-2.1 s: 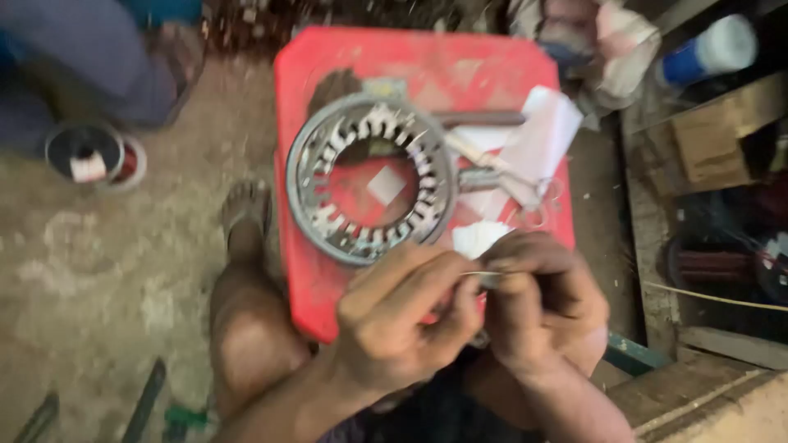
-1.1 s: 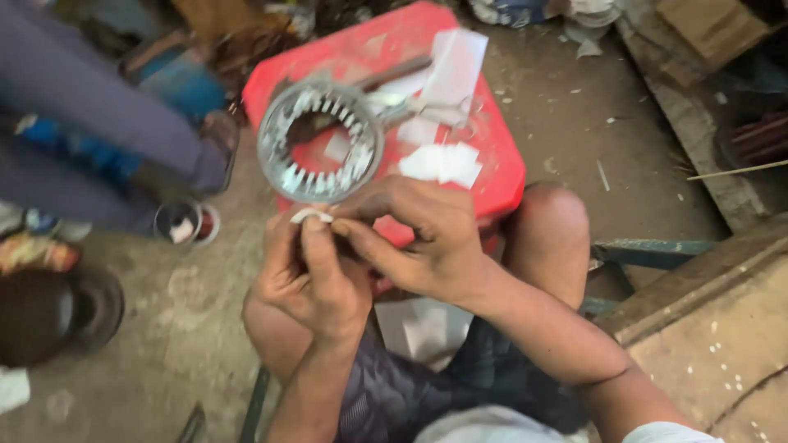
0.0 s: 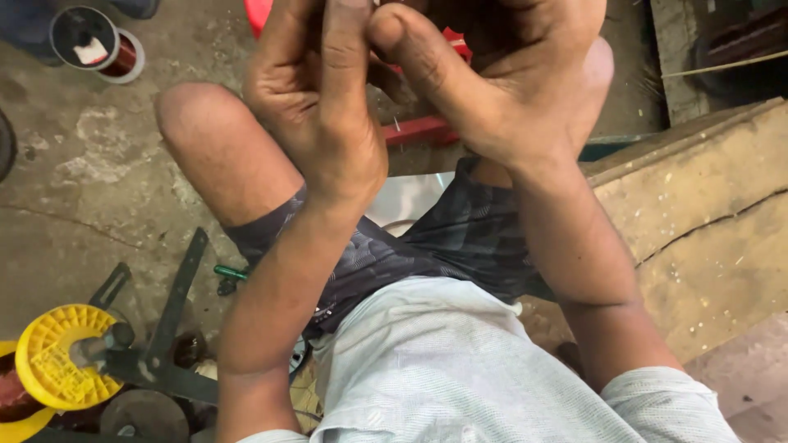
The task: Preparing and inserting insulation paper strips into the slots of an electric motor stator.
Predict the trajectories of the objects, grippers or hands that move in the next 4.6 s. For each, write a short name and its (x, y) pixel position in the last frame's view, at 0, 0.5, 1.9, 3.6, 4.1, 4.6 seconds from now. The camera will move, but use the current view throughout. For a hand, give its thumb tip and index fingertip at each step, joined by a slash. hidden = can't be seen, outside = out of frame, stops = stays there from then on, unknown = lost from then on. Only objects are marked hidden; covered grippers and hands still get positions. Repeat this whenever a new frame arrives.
left hand: (345, 7)/(370, 22) outside outside outside outside outside
right hand: (400, 25)/(423, 22) outside outside outside unknown

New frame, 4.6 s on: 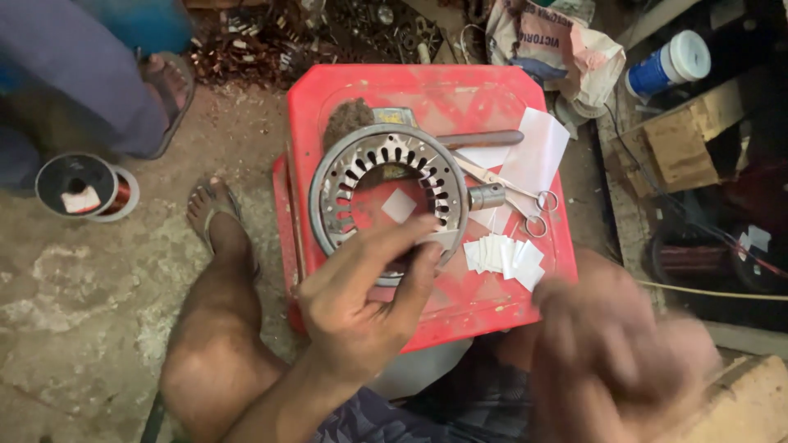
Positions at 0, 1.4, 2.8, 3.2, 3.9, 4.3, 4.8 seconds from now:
small white insulation paper strip: (441, 239) (496, 278) (466, 295) (469, 311) (468, 285) (469, 292) (478, 302)
left hand: (433, 244)/(419, 213) (463, 270)/(463, 258) (468, 299)/(466, 277) (474, 306)/(470, 294) (464, 289)/(462, 275) (467, 293)/(468, 278) (474, 298)/(476, 287)

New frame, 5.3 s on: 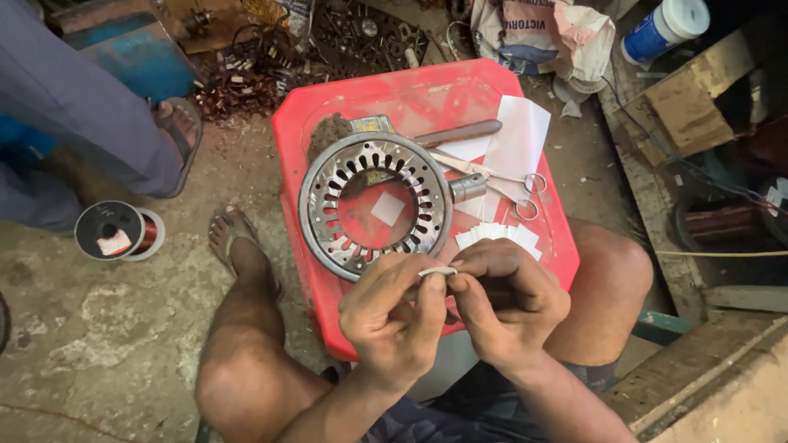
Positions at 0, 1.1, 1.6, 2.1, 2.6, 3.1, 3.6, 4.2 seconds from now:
small white insulation paper strip: (438, 271) (466, 302) (450, 306) (457, 273) (450, 284) (439, 289) (454, 286) (451, 292)
left hand: (434, 273)/(436, 264) (451, 296)/(442, 286) (428, 296)/(438, 291) (440, 277)/(430, 264) (441, 283)/(426, 277) (424, 294)/(410, 287) (439, 283)/(438, 267) (425, 284)/(422, 273)
right hand: (456, 275)/(466, 270) (474, 294)/(485, 286) (467, 289)/(461, 293) (464, 287)/(478, 257) (464, 269)/(479, 278) (464, 283)/(473, 274) (453, 291)/(468, 282) (466, 292)/(470, 281)

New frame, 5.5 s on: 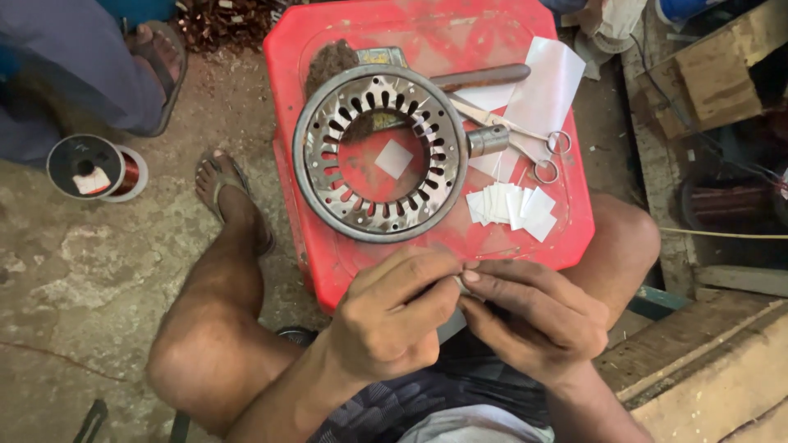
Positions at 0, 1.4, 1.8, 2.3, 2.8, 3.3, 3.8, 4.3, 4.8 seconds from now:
round metal motor stator: (379, 153) (408, 233) (414, 240) (418, 237) (415, 232) (422, 227) (420, 220) (423, 220) (384, 164)
left hand: (433, 296)/(452, 282) (422, 258)/(389, 209) (429, 269)/(406, 216) (428, 267)/(403, 213) (426, 266)/(397, 213) (430, 264)/(401, 211) (431, 265)/(389, 209) (438, 252)/(407, 193) (356, 167)/(320, 117)
right hand: (463, 290)/(477, 266) (465, 245)/(474, 237) (456, 252)/(475, 232) (463, 255)/(472, 245) (461, 242)/(469, 237) (457, 236)/(468, 230) (452, 242)/(462, 229) (445, 257)/(437, 233) (524, 241)/(535, 231)

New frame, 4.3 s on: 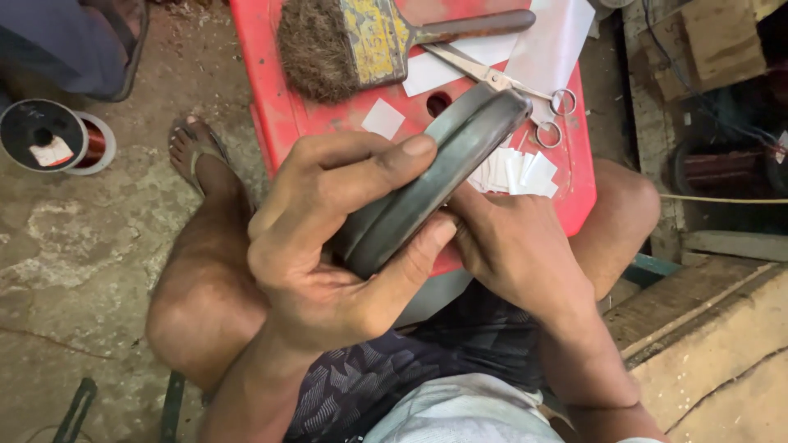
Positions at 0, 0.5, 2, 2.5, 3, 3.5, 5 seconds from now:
round metal motor stator: (428, 182) (381, 110) (366, 111) stops
small white insulation paper strip: hidden hidden (472, 236) (486, 273) (480, 242) (467, 235) (484, 239)
left hand: (444, 221)/(412, 147) (350, 114)/(305, 44) (468, 237)/(469, 222) (479, 260)/(466, 242) (465, 235)/(461, 221) (452, 230)/(453, 215) (474, 253)/(464, 217)
right hand: (448, 223)/(441, 196) (538, 210)/(552, 199) (504, 244)/(502, 227) (511, 281)/(511, 259) (532, 243)/(527, 236) (487, 226)/(501, 221) (496, 242)/(516, 229)

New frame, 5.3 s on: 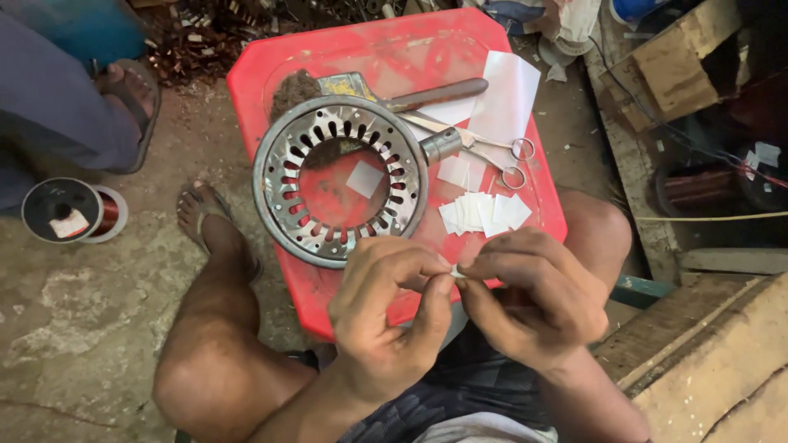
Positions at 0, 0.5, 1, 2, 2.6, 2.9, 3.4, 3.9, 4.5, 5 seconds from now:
small white insulation paper strip: (457, 273) (458, 303) (461, 256) (438, 274) (449, 275) (453, 277) (442, 262) (448, 281) (451, 319) (437, 277)
left hand: (443, 273)/(436, 262) (444, 282)/(456, 277) (435, 264)/(431, 245) (427, 284)/(410, 274) (434, 270)/(424, 258) (430, 273)/(423, 263) (422, 277)/(416, 264) (437, 281)/(428, 268) (444, 311)/(427, 295) (427, 277)/(418, 263)
right hand: (466, 270)/(483, 263) (482, 281)/(472, 278) (485, 256)/(494, 241) (458, 271)/(469, 254) (462, 271)/(471, 258) (476, 279)/(480, 262) (448, 285)/(468, 271) (482, 284)/(472, 268) (473, 314)/(474, 297) (481, 269)/(476, 261)

